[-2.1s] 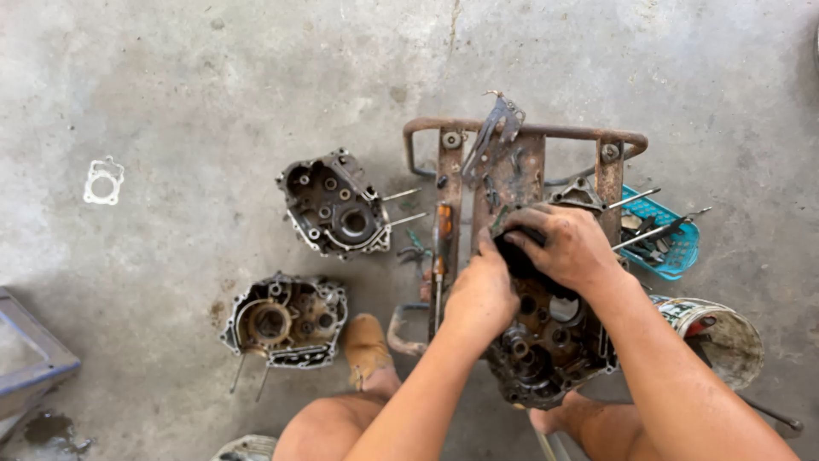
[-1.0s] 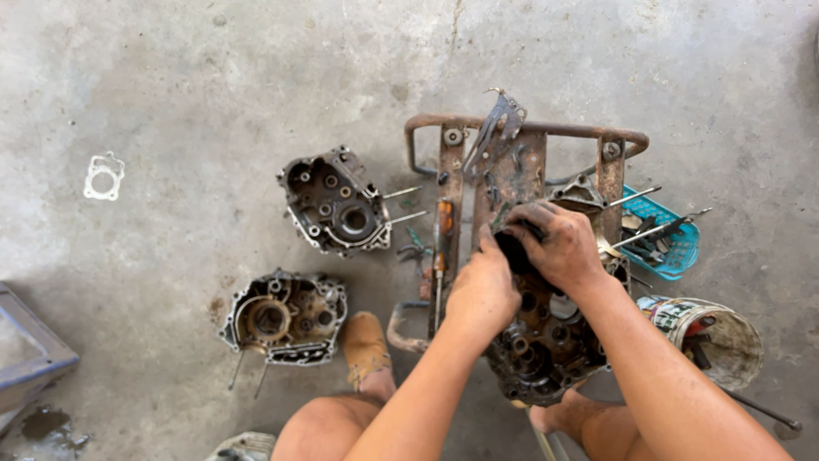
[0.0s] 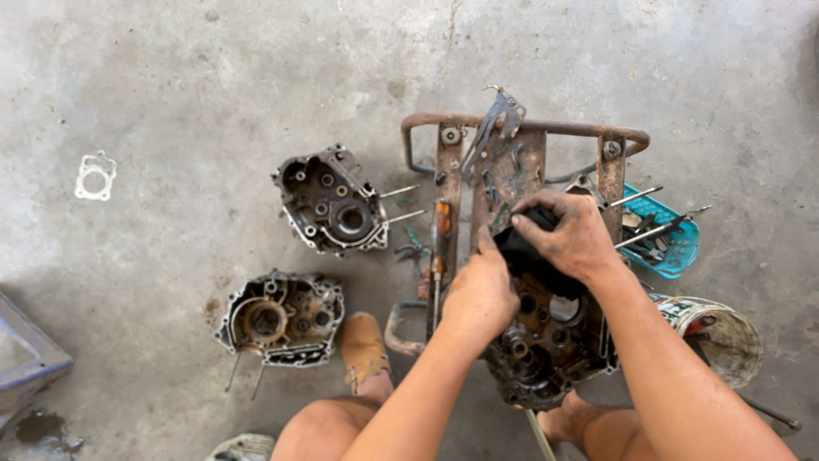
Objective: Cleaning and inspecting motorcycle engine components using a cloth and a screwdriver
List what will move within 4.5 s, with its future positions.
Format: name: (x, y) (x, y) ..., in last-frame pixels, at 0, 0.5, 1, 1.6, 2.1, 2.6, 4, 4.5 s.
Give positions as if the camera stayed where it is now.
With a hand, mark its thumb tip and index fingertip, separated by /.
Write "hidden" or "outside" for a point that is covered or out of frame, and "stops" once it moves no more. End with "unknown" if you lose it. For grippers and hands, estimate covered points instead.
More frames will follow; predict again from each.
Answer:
black cloth rag: (527, 251) (523, 251) (523, 250) (549, 239) (525, 236) (538, 231) (543, 220) (532, 233)
right hand: (519, 224)/(518, 215) (514, 225)/(518, 220) (508, 224)/(517, 221) (545, 206)/(554, 175) (513, 221)/(512, 210) (532, 218)/(530, 210) (530, 216)/(534, 205) (514, 225)/(517, 219)

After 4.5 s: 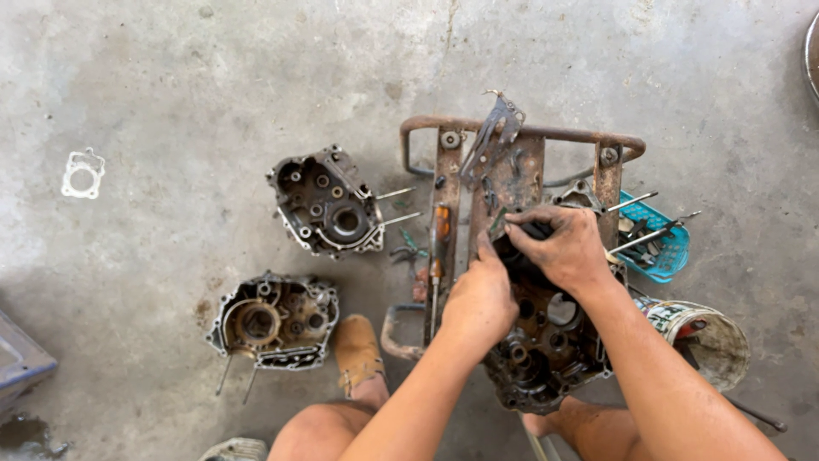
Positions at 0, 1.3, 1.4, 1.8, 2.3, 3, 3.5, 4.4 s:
black cloth rag: (527, 238) (524, 237) (523, 237) (522, 240) (528, 230) (602, 231) (543, 222) (516, 299)
left hand: (497, 292)/(476, 243) (500, 291)/(479, 239) (500, 291)/(479, 239) (500, 291)/(477, 239) (501, 288)/(478, 238) (500, 282)/(468, 231) (497, 281)/(496, 217) (453, 289)/(451, 292)
right hand: (509, 231)/(512, 225) (511, 229)/(513, 218) (511, 227)/(514, 218) (514, 220)/(526, 221) (511, 227)/(522, 221) (680, 160)/(665, 179) (530, 240)/(531, 225) (483, 346)/(470, 316)

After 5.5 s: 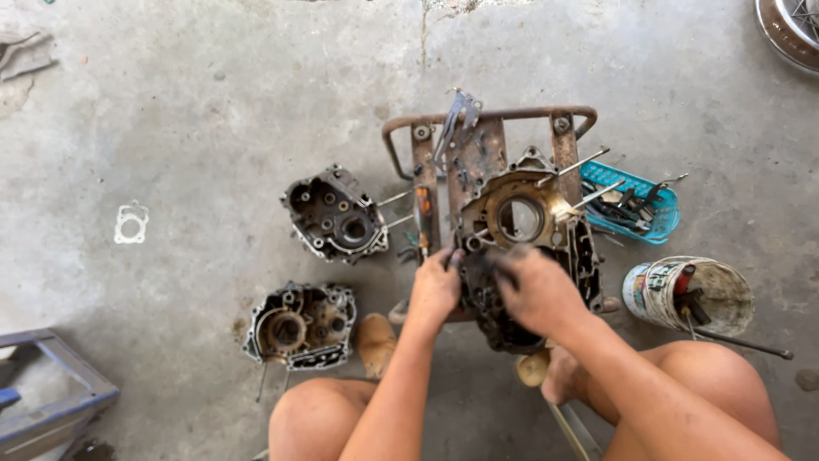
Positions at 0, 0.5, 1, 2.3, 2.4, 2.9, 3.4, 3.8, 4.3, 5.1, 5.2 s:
black cloth rag: (489, 271) (488, 263) (478, 269) (493, 282) (494, 295) (491, 289) (494, 274) (487, 266) (529, 240) (550, 202) (518, 222)
left hand: (458, 253)/(460, 252) (457, 250)/(458, 249) (454, 247)/(456, 248) (460, 268)/(455, 267) (466, 275)/(459, 267) (469, 274)/(464, 265) (464, 274)/(457, 264) (472, 277)/(468, 266) (471, 282)/(462, 266) (501, 256)/(516, 210) (501, 257)/(483, 207)
right hand: (498, 279)/(492, 267) (476, 262)/(471, 256) (470, 271)/(466, 260) (490, 286)/(480, 273) (492, 307)/(484, 299) (492, 289)/(488, 280) (493, 251)/(492, 240) (479, 275)/(477, 262) (526, 221)/(527, 211) (512, 229)/(507, 199) (510, 243)/(506, 211)

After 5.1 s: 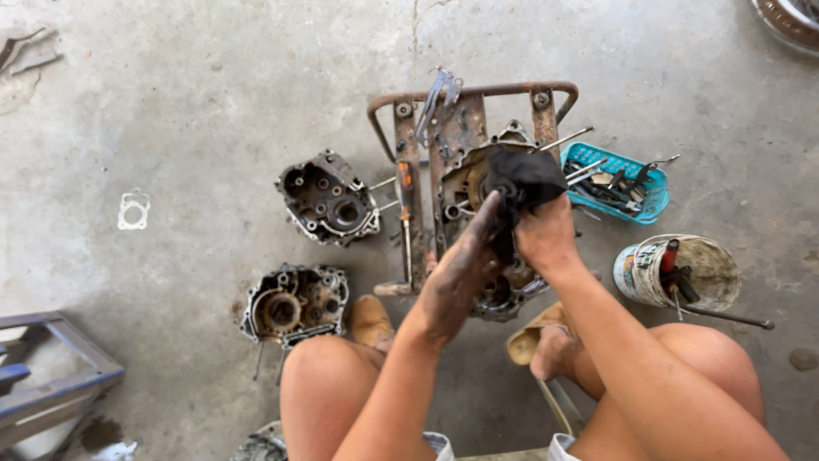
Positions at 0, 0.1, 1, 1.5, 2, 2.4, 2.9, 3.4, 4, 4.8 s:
black cloth rag: (522, 183) (493, 203) (469, 241) (485, 241) (485, 241) (481, 239) (466, 249) (451, 259) (448, 266) (435, 254)
left hand: (470, 230)/(489, 190) (472, 233)/(458, 189) (478, 257)/(478, 232) (490, 263)/(495, 238) (490, 262)/(493, 237) (488, 262)/(489, 237) (468, 270)/(467, 245) (445, 281)/(443, 270) (441, 287)/(439, 276) (430, 275)/(431, 262)
right hand: (490, 212)/(486, 183) (489, 225)/(484, 195) (497, 314)/(506, 314) (504, 329)/(497, 321) (480, 336)/(477, 325) (482, 317)/(478, 311) (498, 293)/(503, 288) (490, 285)/(495, 276) (483, 300)/(492, 284) (487, 336)/(502, 327)

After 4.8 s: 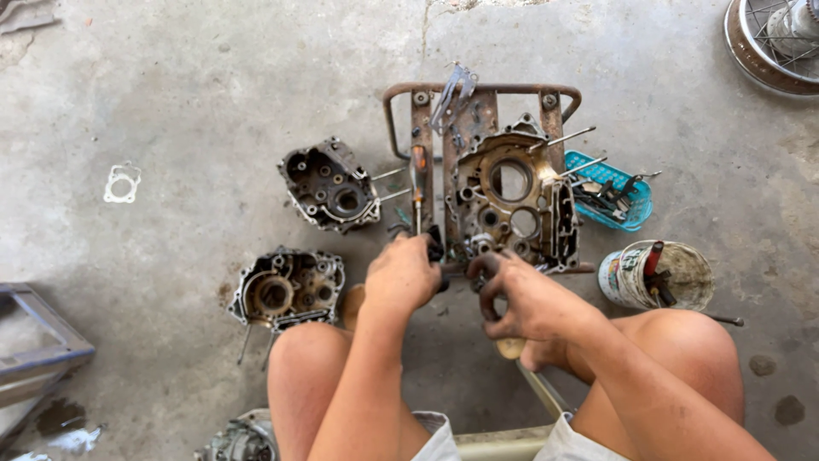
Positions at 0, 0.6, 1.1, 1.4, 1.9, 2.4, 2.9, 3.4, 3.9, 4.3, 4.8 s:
black cloth rag: (434, 248) (435, 263) (440, 262) (457, 259) (477, 247) (514, 229) (505, 223) (510, 219) (514, 216) (501, 226) (501, 225)
left hand: (428, 267)/(428, 256) (434, 267)/(421, 271) (438, 262)/(428, 259) (454, 244)/(446, 238) (460, 252)/(457, 253) stops
right hand: (480, 327)/(495, 319) (500, 259)/(485, 221) (487, 265)/(457, 233) (473, 264)/(464, 241) (479, 254)/(475, 234) (497, 237)/(509, 221) (495, 233)/(503, 214) (507, 226)/(510, 209) (507, 229)/(513, 208) (481, 247)/(501, 223) (482, 238)/(499, 222)

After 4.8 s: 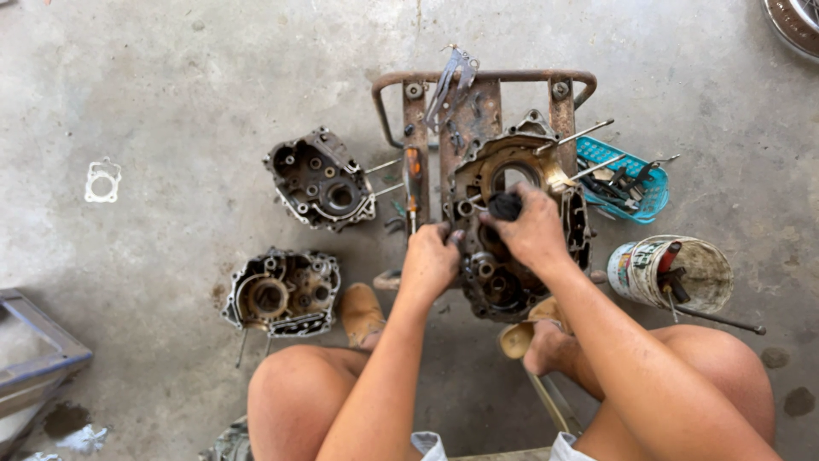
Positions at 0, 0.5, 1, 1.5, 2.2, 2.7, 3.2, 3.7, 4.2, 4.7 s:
black cloth rag: (505, 206) (521, 207) (506, 219) (508, 215) (506, 216) (500, 217) (492, 216) (489, 214) (487, 216) (481, 230)
orange-handled screwdriver: (412, 187) (412, 187) (412, 187) (412, 187) (412, 187) (412, 187) (412, 187) (413, 184) (417, 194) (416, 222)
left hand: (456, 235)/(455, 244) (454, 235)/(453, 243) (454, 235)/(452, 240) (456, 235)/(455, 243) (455, 234)/(454, 243) (456, 235)/(452, 238) (425, 226)/(421, 212) (427, 243)/(400, 204) (412, 237)/(411, 206) (380, 248)/(391, 239)
right hand: (485, 220)/(504, 203) (508, 224)/(522, 201) (490, 227)/(498, 219) (493, 223)/(499, 215) (490, 222)/(494, 214) (487, 223)/(493, 213) (475, 213)/(481, 202) (475, 214)/(479, 204) (474, 217)/(479, 198) (452, 240)/(444, 191)

